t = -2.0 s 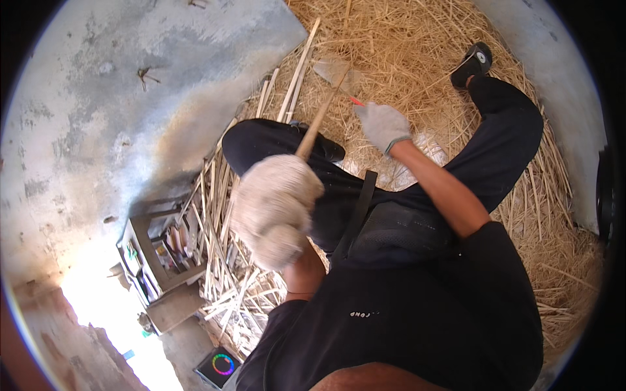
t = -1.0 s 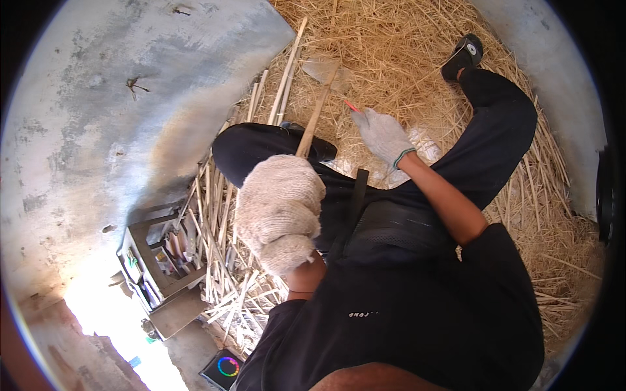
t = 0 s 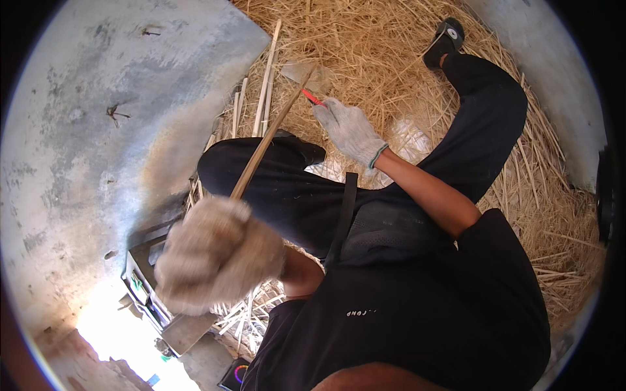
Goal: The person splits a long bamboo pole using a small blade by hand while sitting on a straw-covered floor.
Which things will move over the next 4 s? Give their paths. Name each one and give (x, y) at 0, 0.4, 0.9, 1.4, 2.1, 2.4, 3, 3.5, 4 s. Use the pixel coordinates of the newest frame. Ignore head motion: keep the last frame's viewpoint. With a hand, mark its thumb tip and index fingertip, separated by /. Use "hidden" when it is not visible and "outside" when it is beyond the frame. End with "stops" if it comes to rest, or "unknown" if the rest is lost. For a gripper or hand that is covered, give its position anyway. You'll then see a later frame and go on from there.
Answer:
long thin bamboo strip: (274, 129) (260, 146) (261, 151) (271, 124) (262, 119) (264, 145) (263, 160) (288, 157) (267, 156)
small red-handled knife: (312, 97) (296, 108) (285, 100) (306, 96) (323, 81) (290, 124) (285, 141) (353, 102) (283, 164)
left hand: (175, 274)/(220, 262) (130, 307)/(186, 276) (130, 304)/(195, 285) (133, 297)/(192, 284) (136, 301)/(181, 286) (149, 322)/(127, 253) (164, 333)/(155, 264) (172, 327)/(197, 252) (162, 337)/(157, 258)
right hand: (320, 111)/(328, 114) (305, 122)/(317, 125) (298, 115)/(311, 119) (308, 101)/(320, 108) (321, 81)/(341, 95) (303, 133)/(311, 136) (293, 153)/(312, 152) (351, 111)/(355, 112) (298, 177)/(311, 171)

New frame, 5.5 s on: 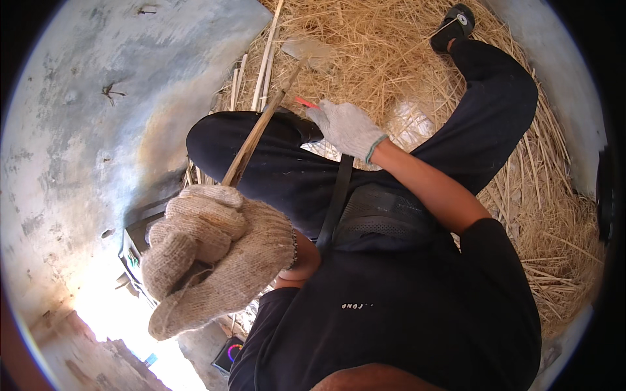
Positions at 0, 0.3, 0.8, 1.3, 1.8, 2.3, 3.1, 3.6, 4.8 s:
long thin bamboo strip: (266, 117) (251, 130) (238, 145) (237, 148) (239, 159) (258, 150) (255, 138) (281, 144) (262, 133)
small red-handled knife: (306, 103) (288, 92) (290, 66) (292, 72) (270, 136) (289, 125) (281, 128) (326, 87) (294, 125)
left hand: (160, 340)/(197, 259) (133, 320)/(160, 236) (124, 290)/(143, 229) (134, 288)/(141, 216) (157, 313)/(165, 238) (170, 322)/(215, 252) (160, 320)/(212, 264) (185, 330)/(239, 272) (254, 322)/(271, 288)
right hand: (307, 118)/(325, 120) (292, 100)/(310, 99) (297, 80)/(308, 89) (297, 86)/(313, 87) (285, 148)/(301, 144) (299, 144)/(314, 142) (290, 142)/(309, 139) (323, 97)/(335, 100) (311, 138)/(324, 144)

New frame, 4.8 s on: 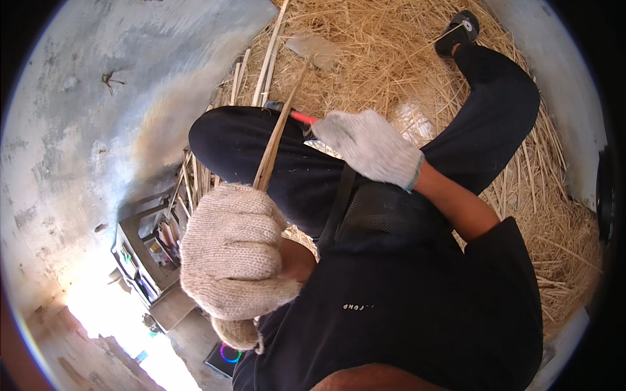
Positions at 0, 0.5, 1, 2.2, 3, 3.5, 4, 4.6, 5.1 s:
long thin bamboo strip: (282, 119) (287, 116) (286, 124) (275, 114) (265, 126) (299, 131) (283, 118) (302, 120) (289, 123)
small red-handled knife: (302, 117) (305, 131) (308, 99) (309, 80) (281, 128) (331, 89) (287, 129) (343, 81) (295, 143)
left hand: (268, 322)/(285, 284) (262, 308)/(279, 274) (282, 320)/(295, 290) (211, 311)/(242, 275) (202, 318)/(235, 268) (280, 301)/(282, 270) (166, 315)/(210, 250) (174, 326)/(224, 271) (173, 323)/(225, 264)
right hand: (320, 132)/(331, 139) (317, 145)/(325, 145) (314, 112)/(326, 116) (314, 87)/(331, 101) (290, 141)/(307, 143) (333, 103)/(341, 106) (298, 146)/(313, 143) (342, 91)/(350, 94) (304, 159)/(321, 161)

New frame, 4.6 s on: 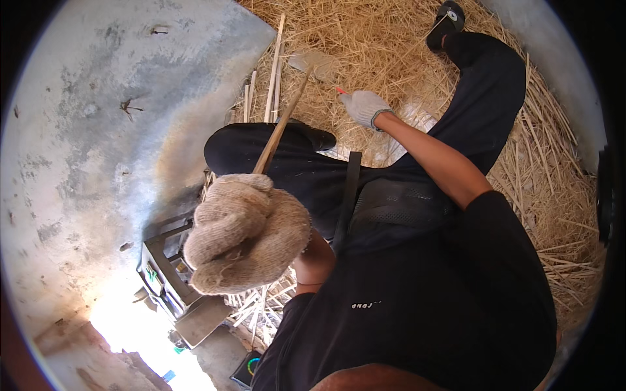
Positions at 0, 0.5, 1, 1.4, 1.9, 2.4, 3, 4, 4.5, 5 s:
long thin bamboo strip: (284, 120) (275, 124) (290, 121) (271, 126) (257, 134) (273, 110) (258, 133) (264, 120) stops
small red-handled knife: (340, 91) (296, 149) (342, 99) (296, 131) (278, 119) (320, 75) (284, 121) (292, 124) (295, 104) (293, 113)
left hand: (184, 300)/(228, 247) (183, 295)/(230, 243) (196, 310)/(240, 257) (185, 300)/(213, 246) (157, 281)/(157, 224) (194, 308)/(212, 238) (156, 280)/(196, 241) (145, 251)/(157, 207) (213, 225)/(207, 211) (184, 248)/(182, 226)
right hand: (341, 100)/(350, 103) (305, 162)/(323, 164) (342, 108)/(348, 111) (309, 138)/(326, 145) (285, 128)/(306, 133) (331, 92)/(334, 90) (289, 135)/(309, 134) (306, 137)/(312, 137) (301, 117)/(319, 120) (300, 121)/(315, 127)

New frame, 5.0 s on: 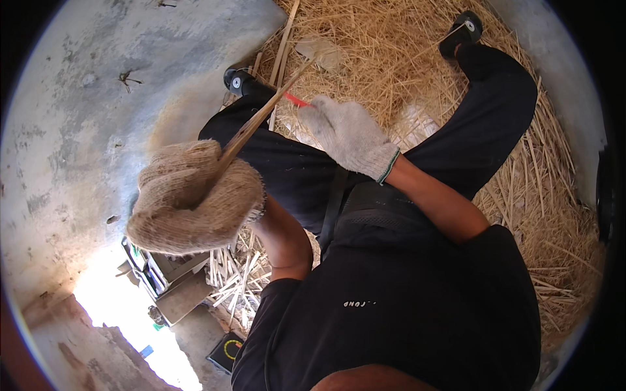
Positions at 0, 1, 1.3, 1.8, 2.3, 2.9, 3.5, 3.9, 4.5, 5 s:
long thin bamboo strip: (266, 109) (281, 99) (256, 99) (252, 110) (267, 103) (307, 102) (268, 107) (273, 103) (287, 115) (272, 113)
small red-handled knife: (296, 101) (338, 84) (327, 66) (281, 114) (320, 77) (345, 84) (285, 131) (317, 82) (318, 87) (313, 93)
left hand: (172, 234)/(172, 211) (174, 251)/(201, 212) (125, 253)/(151, 199) (144, 227)/(152, 200) (192, 251)/(202, 221) (234, 232)/(246, 208) (188, 248)/(211, 215) (188, 234)/(236, 209) (178, 262)/(234, 227) (198, 244)/(230, 228)
right hand: (303, 110)/(316, 118) (341, 91)/(348, 94) (336, 81)/(340, 87) (282, 131)/(299, 128) (325, 92)/(329, 98) (340, 91)/(353, 96) (290, 140)/(313, 141) (318, 87)/(338, 99) (316, 103)/(329, 104) (319, 109)/(332, 117)

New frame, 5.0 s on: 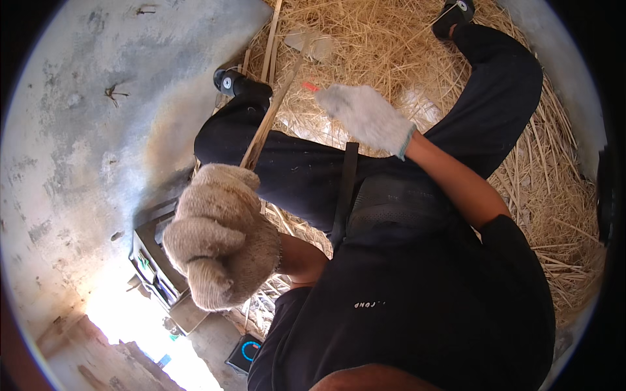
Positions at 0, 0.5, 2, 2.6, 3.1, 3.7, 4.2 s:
long thin bamboo strip: (271, 113) (320, 100) (266, 110) (262, 103) (258, 107) (249, 109) (268, 108)
small red-handled knife: (310, 86) (356, 91) (288, 122) (321, 70) (279, 94) (313, 55) (304, 80)
left hand: (204, 274)/(237, 248) (302, 263)/(299, 253) (186, 305)/(230, 247) (184, 293)/(239, 258) (186, 283)/(226, 255) (129, 244)/(177, 236) (133, 245)/(184, 218)
right hand: (319, 102)/(332, 109) (342, 91)/(361, 105) (299, 131)/(316, 134) (328, 84)/(343, 102) (291, 96)/(310, 105) (311, 52)/(318, 80) (306, 90)/(323, 93)

